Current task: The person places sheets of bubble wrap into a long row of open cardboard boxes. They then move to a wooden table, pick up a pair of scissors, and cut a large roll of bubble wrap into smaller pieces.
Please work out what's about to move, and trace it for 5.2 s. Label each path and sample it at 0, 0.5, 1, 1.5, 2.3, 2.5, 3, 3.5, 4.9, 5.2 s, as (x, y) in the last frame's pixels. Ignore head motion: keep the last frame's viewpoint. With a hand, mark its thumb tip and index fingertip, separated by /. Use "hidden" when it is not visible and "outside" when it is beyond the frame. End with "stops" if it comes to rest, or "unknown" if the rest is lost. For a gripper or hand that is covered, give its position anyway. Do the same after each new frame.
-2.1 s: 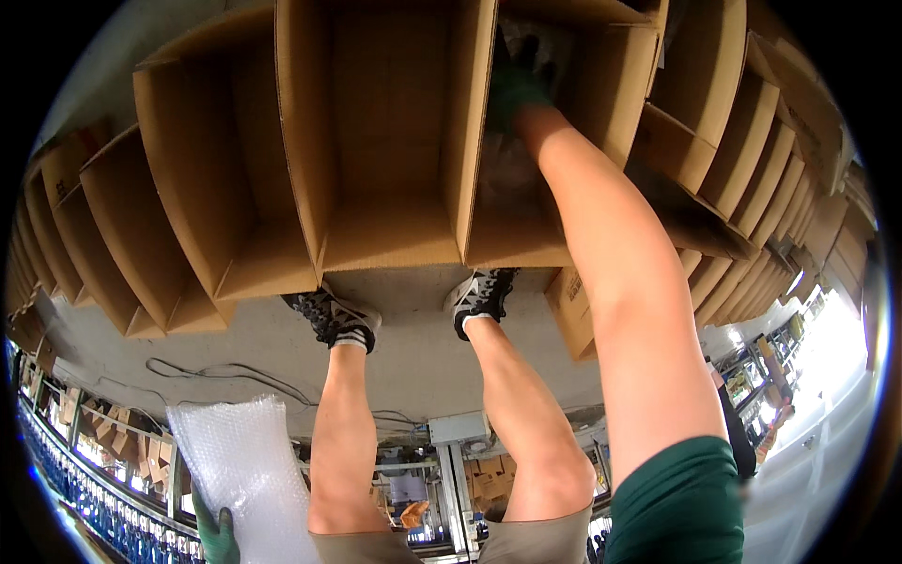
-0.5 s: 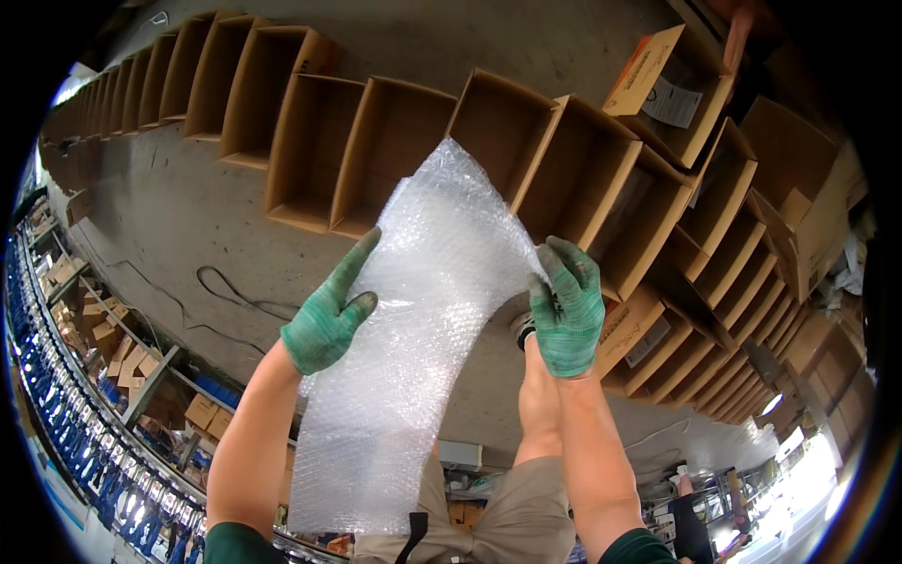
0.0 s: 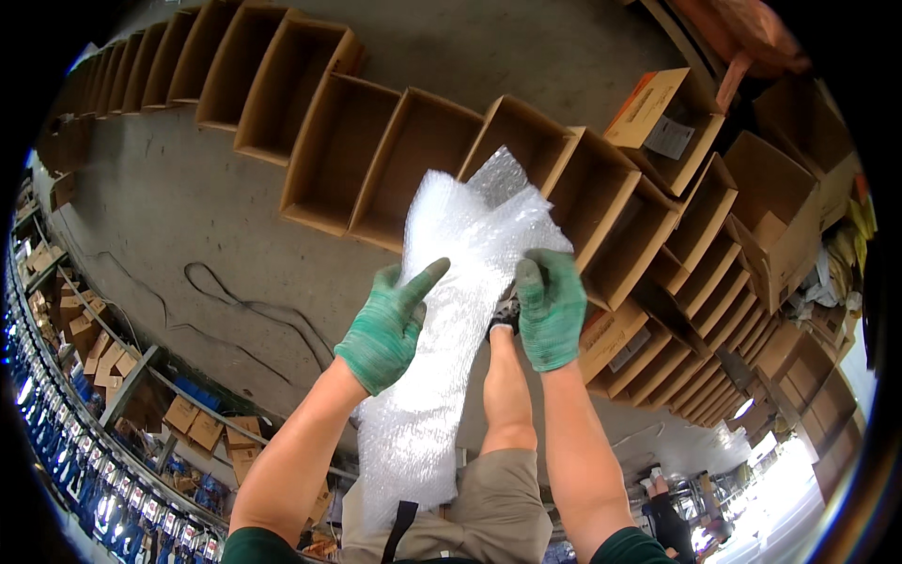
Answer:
stack of bubble wrap sheets: (430, 331) (437, 285) (439, 266) (270, 303) (475, 355) (491, 342) (497, 360) (515, 394) (348, 337) (339, 334)
bubble wrap sheet: (507, 233) (448, 282) (537, 299) (671, 274) (608, 327) (531, 298) (538, 312) (563, 293) (559, 207) (553, 201)
left hand: (415, 307)/(442, 266) (439, 339)/(446, 270) (436, 294)/(406, 246) (226, 307)/(192, 277) (468, 357)/(456, 312) (476, 385)/(477, 359) (477, 381)/(472, 353) (495, 367)/(492, 343) (305, 347)/(261, 326) (302, 339)/(257, 322)
right hand: (520, 265)/(532, 255) (494, 275)/(485, 262) (565, 276)/(534, 258) (763, 293)/(746, 262) (586, 352)/(552, 323) (529, 393)/(519, 372) (533, 364)/(559, 333) (549, 390)/(539, 348) (555, 198)/(555, 175) (544, 178)/(547, 155)

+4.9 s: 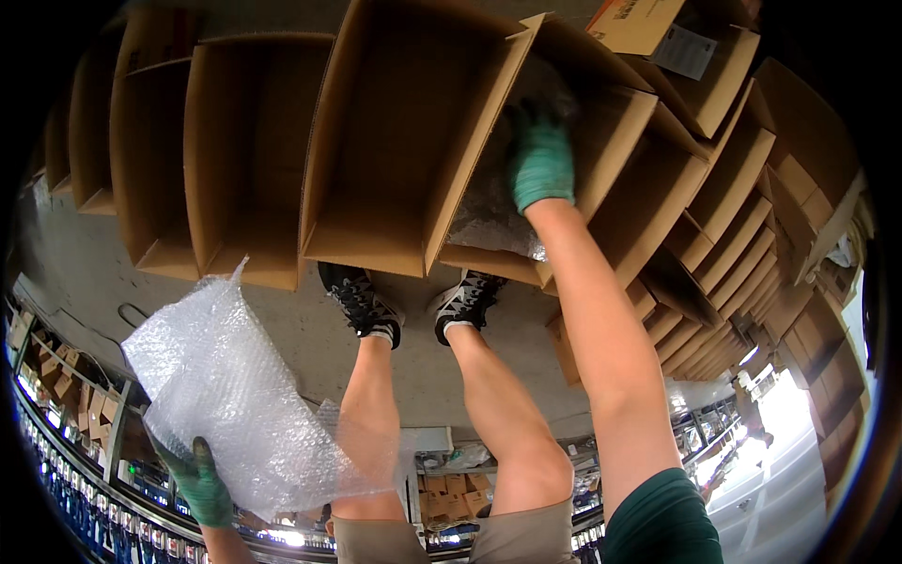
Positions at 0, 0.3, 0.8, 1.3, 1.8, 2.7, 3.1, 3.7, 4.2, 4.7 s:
stack of bubble wrap sheets: (247, 402) (240, 395) (241, 390) (243, 391) (161, 400) (134, 390) (169, 427) (221, 420) (300, 433) (353, 444)
bubble wrap sheet: (510, 176) (506, 153) (524, 135) (458, 164) stops
bubble wrap sheet: hidden hidden hidden hidden (238, 406) (223, 493) (390, 256) (403, 144) (320, 354) (288, 399)
left hand: (196, 439)/(153, 420) (192, 428)/(150, 412) (195, 422)/(154, 404) (211, 443)/(186, 410) (245, 478)/(207, 451) (279, 490)/(178, 455) (228, 468)/(177, 455) (252, 461)/(212, 440) (191, 469)/(295, 429) (298, 454)/(327, 434)
right hand: (516, 138)/(513, 103) (498, 108)/(499, 73) (471, 185)/(473, 168) (479, 199)/(481, 193) (280, 460)/(300, 362) (250, 538)/(236, 481) (485, 196)/(484, 154) (446, 19)/(472, 0) (332, 552)/(302, 518) outside

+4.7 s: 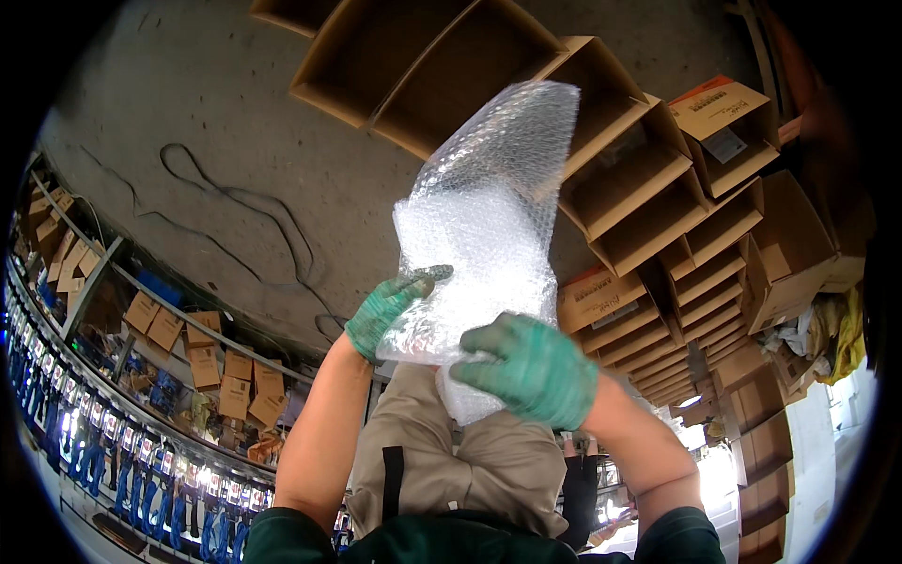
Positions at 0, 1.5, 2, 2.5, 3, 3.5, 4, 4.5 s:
stack of bubble wrap sheets: (479, 282) (491, 305) (462, 320) (325, 298) (324, 274) (320, 242) (369, 200) (449, 204)
bubble wrap sheet: (486, 219) (484, 258) (455, 253) (557, 139) (557, 128) (572, 114) (572, 106) (572, 106)
left hand: (430, 280)/(447, 276) (453, 327)/(466, 296) (371, 301)/(429, 301) (261, 313)/(281, 305) (261, 288)/(278, 281) (256, 261)/(269, 254) (331, 255)/(321, 236) (401, 255)/(346, 169)
right hand: (484, 387)/(472, 372) (550, 330)/(564, 304) (519, 333)/(499, 306) (596, 83)/(593, 80) (584, 73)/(584, 58) (530, 131)/(527, 107) (512, 132)/(516, 121) (525, 224)/(579, 174)

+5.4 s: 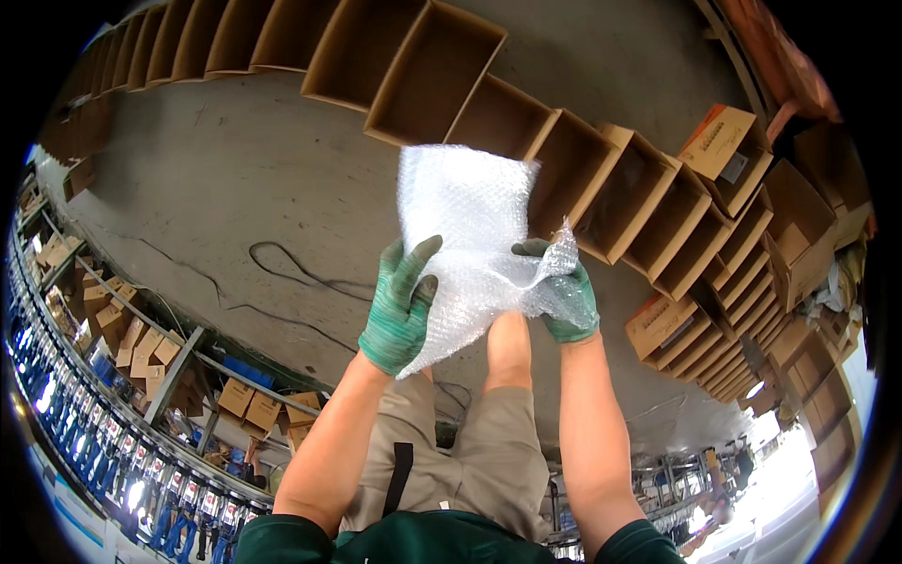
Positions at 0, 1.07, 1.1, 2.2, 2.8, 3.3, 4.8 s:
stack of bubble wrap sheets: (458, 240) (323, 267) (323, 265) (405, 210) (475, 230) (406, 194) (401, 220)
bubble wrap sheet: (528, 282) (555, 183) (560, 184) (567, 173) (552, 178) stops
left hand: (430, 286)/(437, 243) (302, 293)/(295, 285) (301, 294)/(294, 287) (377, 255)/(365, 245) (488, 257)/(421, 195) (402, 201)/(385, 151) (375, 244)/(409, 226)
right hand: (540, 272)/(534, 247) (576, 188)/(580, 183) (577, 187)/(581, 183) (531, 188)/(539, 180) (470, 288)/(494, 225) (413, 233)/(431, 193) (393, 249)/(408, 239)

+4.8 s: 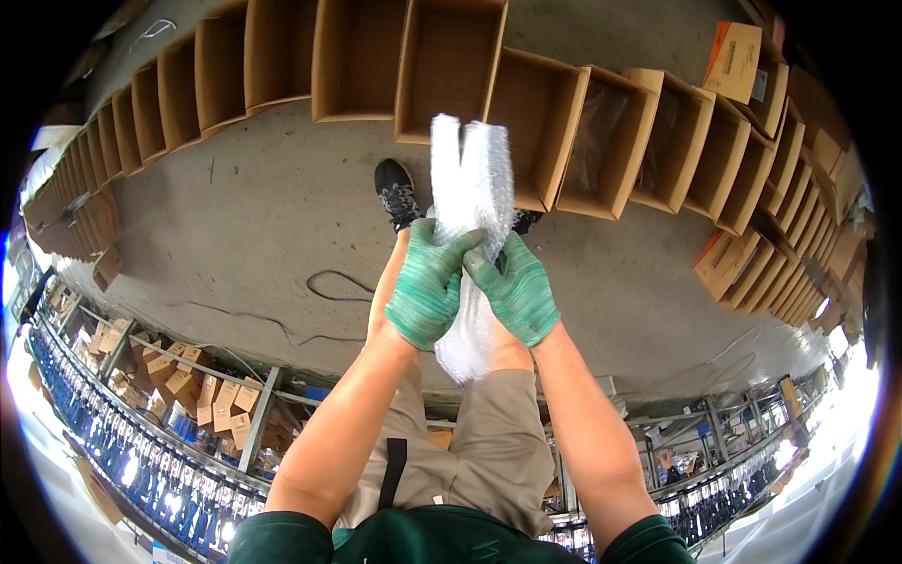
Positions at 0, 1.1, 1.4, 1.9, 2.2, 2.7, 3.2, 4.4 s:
stack of bubble wrap sheets: (469, 226) (270, 230) (259, 241) (342, 166) (439, 162) (402, 155) (217, 170) (267, 102)
bubble wrap sheet: (489, 197) (553, 133) (534, 114) (515, 111) stops
bubble wrap sheet: hidden hidden hidden hidden hidden (328, 107) (330, 66) (190, 53)
left hand: (450, 259)/(480, 231) (246, 269)/(246, 229) (242, 283)/(242, 250) (328, 219)/(318, 181) (445, 207)/(384, 131) (376, 182)/(377, 121) (192, 198)/(187, 154) (261, 146)/(237, 107)
right hand: (469, 258)/(480, 242) (510, 132)/(530, 130) (499, 108)/(507, 104) (479, 153)/(481, 136) (439, 237)/(463, 175) (442, 179)/(439, 175) (501, 157)/(515, 160) (270, 169)/(296, 111)

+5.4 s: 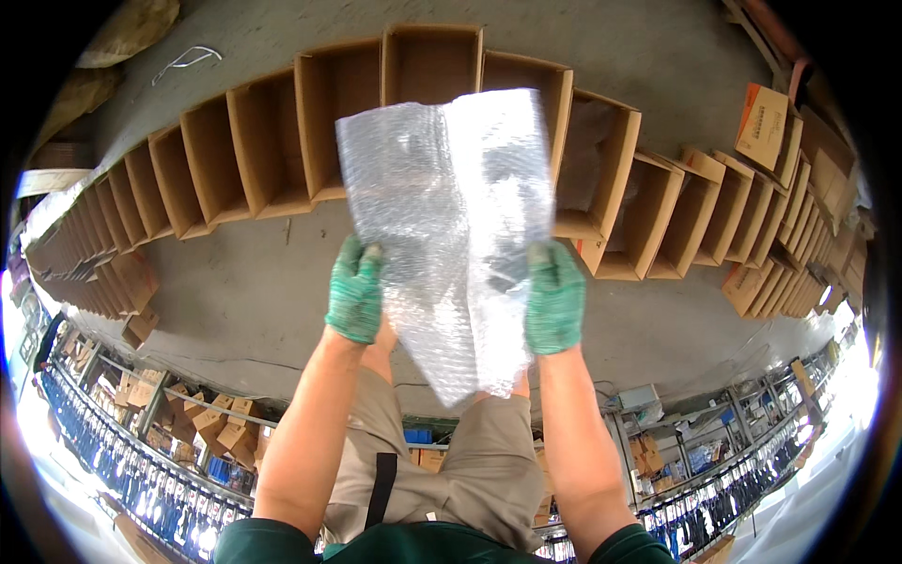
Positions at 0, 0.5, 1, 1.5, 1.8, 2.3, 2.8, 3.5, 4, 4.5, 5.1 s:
stack of bubble wrap sheets: (409, 240) (324, 231) (333, 232) (359, 236) (368, 238) (397, 218) (349, 203) (365, 199) (397, 195) (458, 96) (468, 103)
bubble wrap sheet: (500, 233) (540, 120) (519, 126) (537, 147) (516, 144) (469, 121) (469, 121) (469, 121) (469, 121) hidden hidden
left hand: (377, 248)/(383, 234) (280, 261)/(271, 241) (287, 265)/(282, 250) (321, 268)/(315, 250) (333, 264)/(327, 247) (377, 244)/(372, 225) (337, 244)/(361, 228) (371, 249)/(377, 245) (391, 245)/(409, 227) (339, 228)/(372, 222) (298, 289)/(316, 290)
right hand: (543, 249)/(533, 246) (523, 152)/(537, 150) (501, 130)/(504, 120) (527, 114)/(531, 88) (513, 130)/(516, 112) (492, 166)/(494, 156) (337, 280)/(357, 217) (365, 262)/(374, 216) (398, 269)/(406, 212) (421, 135)/(444, 82) (441, 123)/(444, 109)

